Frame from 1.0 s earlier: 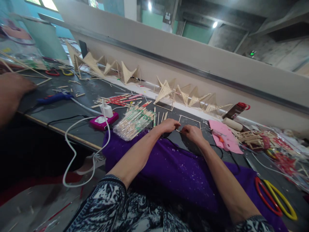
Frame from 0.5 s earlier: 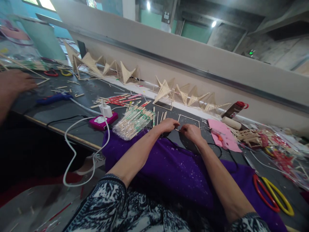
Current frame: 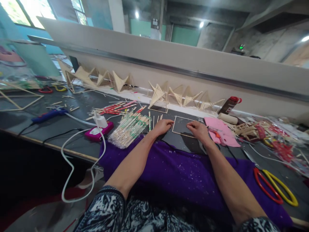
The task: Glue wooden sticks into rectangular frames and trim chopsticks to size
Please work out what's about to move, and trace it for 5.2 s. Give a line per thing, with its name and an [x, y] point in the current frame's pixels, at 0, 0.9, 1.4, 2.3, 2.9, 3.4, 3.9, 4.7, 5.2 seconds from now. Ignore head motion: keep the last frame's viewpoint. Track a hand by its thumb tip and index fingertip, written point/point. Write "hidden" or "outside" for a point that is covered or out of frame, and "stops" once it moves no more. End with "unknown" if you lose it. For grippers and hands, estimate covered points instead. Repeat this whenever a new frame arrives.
left hand: [169, 126]/[174, 123] [192, 135]/[192, 135] [194, 136]/[191, 136] [173, 131]/[174, 128] stops
right hand: [189, 126]/[187, 126] [204, 133]/[201, 133] [215, 128]/[212, 129] [198, 138]/[196, 136] stops

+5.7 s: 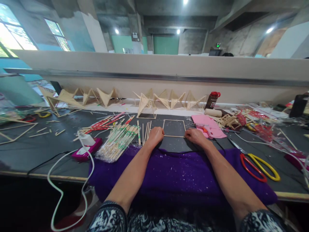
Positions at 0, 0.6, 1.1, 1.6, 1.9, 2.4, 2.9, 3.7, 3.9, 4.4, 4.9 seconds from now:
right hand: [187, 136]/[187, 137] [179, 132]/[176, 130] [182, 123]/[183, 123] unknown

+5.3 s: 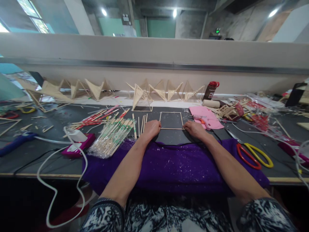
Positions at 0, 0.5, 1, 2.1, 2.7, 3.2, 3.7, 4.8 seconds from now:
left hand: [160, 127]/[160, 128] [166, 126]/[167, 125] [161, 128]/[161, 127] [161, 126]/[160, 127] [155, 119]/[156, 118] [177, 128]/[176, 128] [177, 126]/[175, 127] [174, 125]/[172, 126]
right hand: [186, 127]/[184, 128] [188, 127]/[185, 128] [184, 129]/[182, 129] [183, 128]/[183, 129] [184, 125]/[185, 127] [184, 124]/[186, 122] [184, 125]/[185, 123] [185, 124]/[186, 125]

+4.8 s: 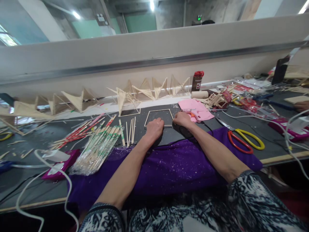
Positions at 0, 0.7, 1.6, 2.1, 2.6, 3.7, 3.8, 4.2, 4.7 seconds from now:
right hand: [175, 122]/[176, 122] [170, 123]/[171, 124] [175, 122]/[174, 123] [177, 108]/[178, 108] [179, 88]/[177, 87] [175, 111]/[175, 111] [177, 108]/[177, 108] [196, 100]/[197, 100] [180, 105]/[173, 102]

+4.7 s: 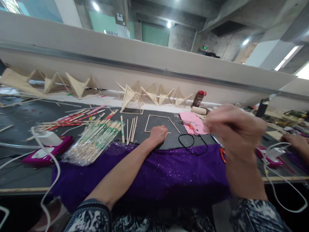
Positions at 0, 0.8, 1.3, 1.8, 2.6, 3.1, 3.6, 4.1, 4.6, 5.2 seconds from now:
pink hot glue gun: [193, 125] [193, 125] [193, 125] [193, 123] [193, 119] [189, 121] [185, 125] stops
right hand: [205, 114]/[201, 111] [182, 126]/[182, 127] [177, 129]/[179, 130] [183, 121]/[185, 124] [193, 123]/[195, 126] [188, 126]/[191, 127] [186, 128]/[187, 129] stops

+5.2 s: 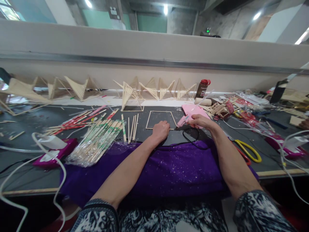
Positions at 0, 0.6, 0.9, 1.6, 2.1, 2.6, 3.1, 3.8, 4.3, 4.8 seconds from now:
pink hot glue gun: [187, 120] [200, 112] [200, 116] stops
right hand: [188, 123]/[192, 124] [199, 112]/[200, 116] [200, 117]/[206, 120] [177, 125]/[177, 125] [177, 125]/[175, 125] [176, 125]/[173, 126] stops

